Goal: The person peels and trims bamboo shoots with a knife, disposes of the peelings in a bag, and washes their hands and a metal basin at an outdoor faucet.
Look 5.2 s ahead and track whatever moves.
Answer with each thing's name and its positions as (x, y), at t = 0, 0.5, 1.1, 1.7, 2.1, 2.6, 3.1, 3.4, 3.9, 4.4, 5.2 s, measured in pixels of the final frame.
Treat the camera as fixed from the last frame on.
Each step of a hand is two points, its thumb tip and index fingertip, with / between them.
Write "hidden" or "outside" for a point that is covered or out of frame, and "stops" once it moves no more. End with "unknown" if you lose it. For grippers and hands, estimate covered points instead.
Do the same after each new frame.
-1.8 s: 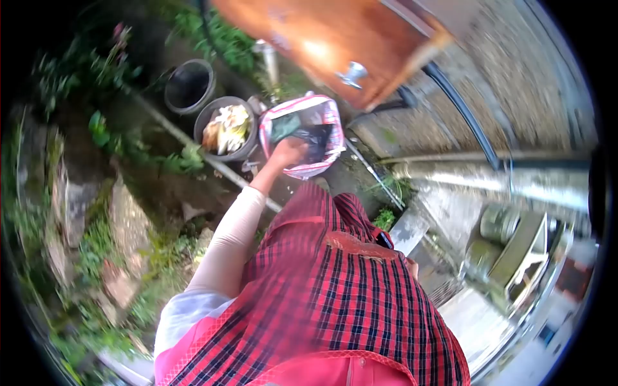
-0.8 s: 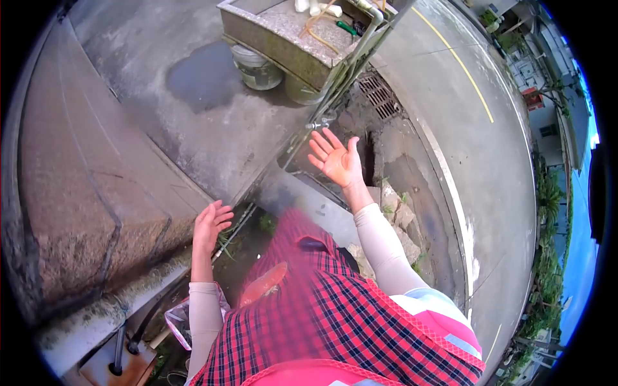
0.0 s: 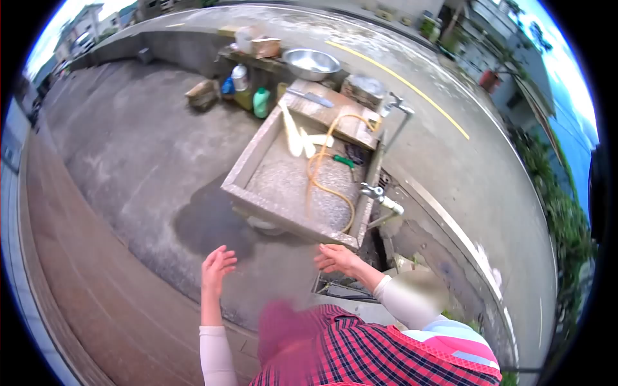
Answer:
metal faucet lever handle: (372, 190) (372, 190) (373, 189) (384, 205) stops
left hand: (219, 252)/(225, 247) (245, 166)/(250, 166) (192, 139)/(196, 143) (214, 138)/(218, 142) (282, 158)/(283, 166) (342, 178)/(346, 194) (356, 181)/(362, 192) (356, 187)/(359, 197) (351, 182)/(355, 195) (351, 172)/(354, 185) (355, 188)/(357, 197)
right hand: (323, 247)/(318, 251) (376, 197)/(357, 208) (375, 183)/(367, 196) (375, 211)/(381, 212) (365, 217)/(360, 219) (371, 188)/(365, 179) (345, 189)/(348, 189) (344, 191)/(347, 192) (338, 191)/(344, 193) (348, 182)/(349, 176) (356, 191)/(362, 191)

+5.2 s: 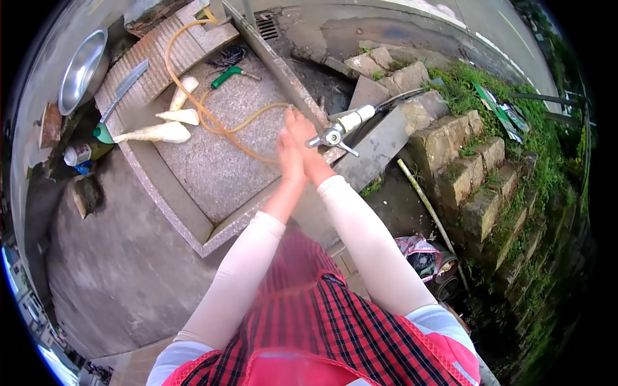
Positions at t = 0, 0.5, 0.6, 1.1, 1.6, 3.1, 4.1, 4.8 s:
round metal basin: (84, 71) (84, 71) (84, 71) (84, 71) (84, 71) (94, 101) (258, 195) (265, 178)
left hand: (284, 129)/(294, 126) (293, 126)/(299, 131) (298, 128)/(304, 132) (296, 148)/(291, 143) (312, 126)/(307, 120) (75, 151)/(77, 148) (212, 227)/(216, 223) (236, 215)/(235, 199)
right hand: (286, 125)/(290, 112) (285, 144)/(286, 125) (282, 143)/(282, 127) (280, 135)/(275, 140) (313, 129)/(301, 124) (200, 216)/(208, 205) (319, 206)/(320, 197) (318, 208)/(320, 196)

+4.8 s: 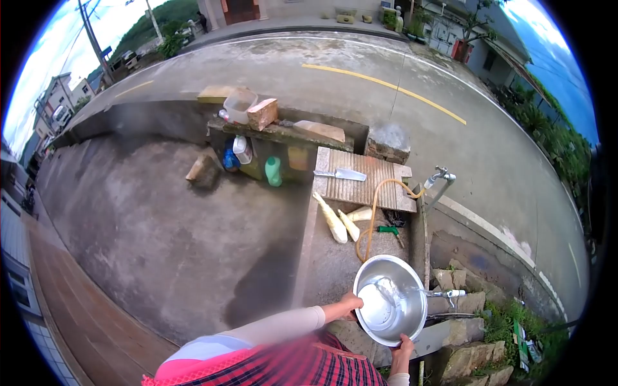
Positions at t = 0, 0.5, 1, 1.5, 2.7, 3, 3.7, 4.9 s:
round metal basin: (389, 300) (400, 296) (403, 298) (413, 306) (420, 294) (418, 287) (409, 286) (413, 292)
left hand: (360, 307)/(363, 299) (370, 307)/(371, 292) (362, 310)/(363, 302) (359, 313)/(360, 306) (365, 303)/(367, 295) (365, 303)/(367, 295) (360, 285)/(360, 295) (360, 312)/(358, 307)
right hand: (401, 334)/(403, 330) (409, 324)/(410, 321) (412, 319)/(411, 319) (415, 308)/(434, 299) (370, 281)/(373, 269) (392, 287)/(403, 280) (354, 307)/(357, 294) (385, 272)/(385, 275)

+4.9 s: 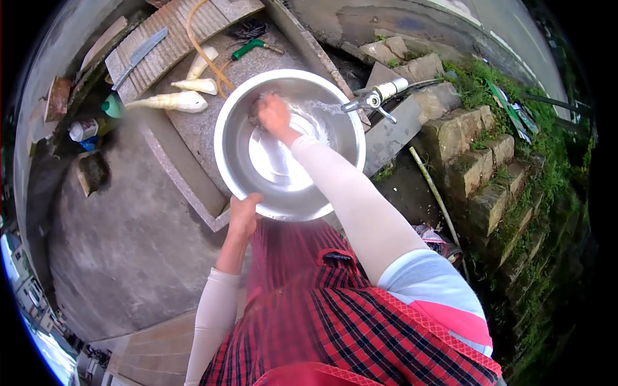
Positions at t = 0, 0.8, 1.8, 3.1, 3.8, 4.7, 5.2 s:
round metal basin: (290, 145) (274, 137) (270, 133) (173, 98) (282, 128) (278, 128) (260, 129)
left hand: (259, 196)/(255, 186) (248, 192)/(243, 182) (245, 192)/(240, 181) (146, 189)/(112, 166) (258, 184)/(256, 177) (265, 208)/(272, 192) (264, 198)/(266, 181)
right hand: (262, 110)/(266, 112) (327, 142)/(330, 121) (305, 166)/(306, 150) (287, 180)/(286, 168) (327, 171)/(327, 160) (332, 164)/(332, 152) (316, 125)/(311, 122)

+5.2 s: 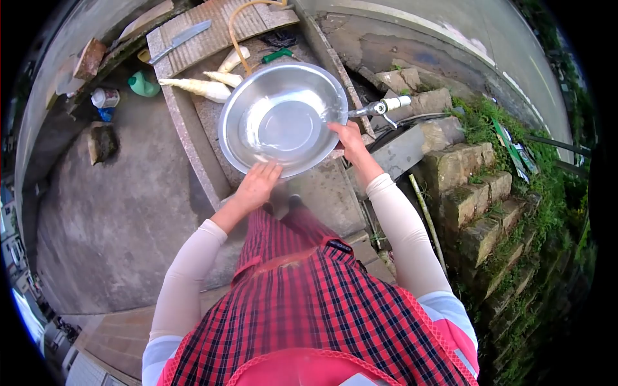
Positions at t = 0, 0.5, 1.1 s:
round metal basin: (283, 121) (300, 140) (283, 122)
left hand: (275, 180)/(279, 165) (285, 126)/(286, 123) (298, 120)/(299, 119)
right hand: (330, 125)/(326, 123) (310, 105)/(326, 94) (334, 97)/(337, 90)

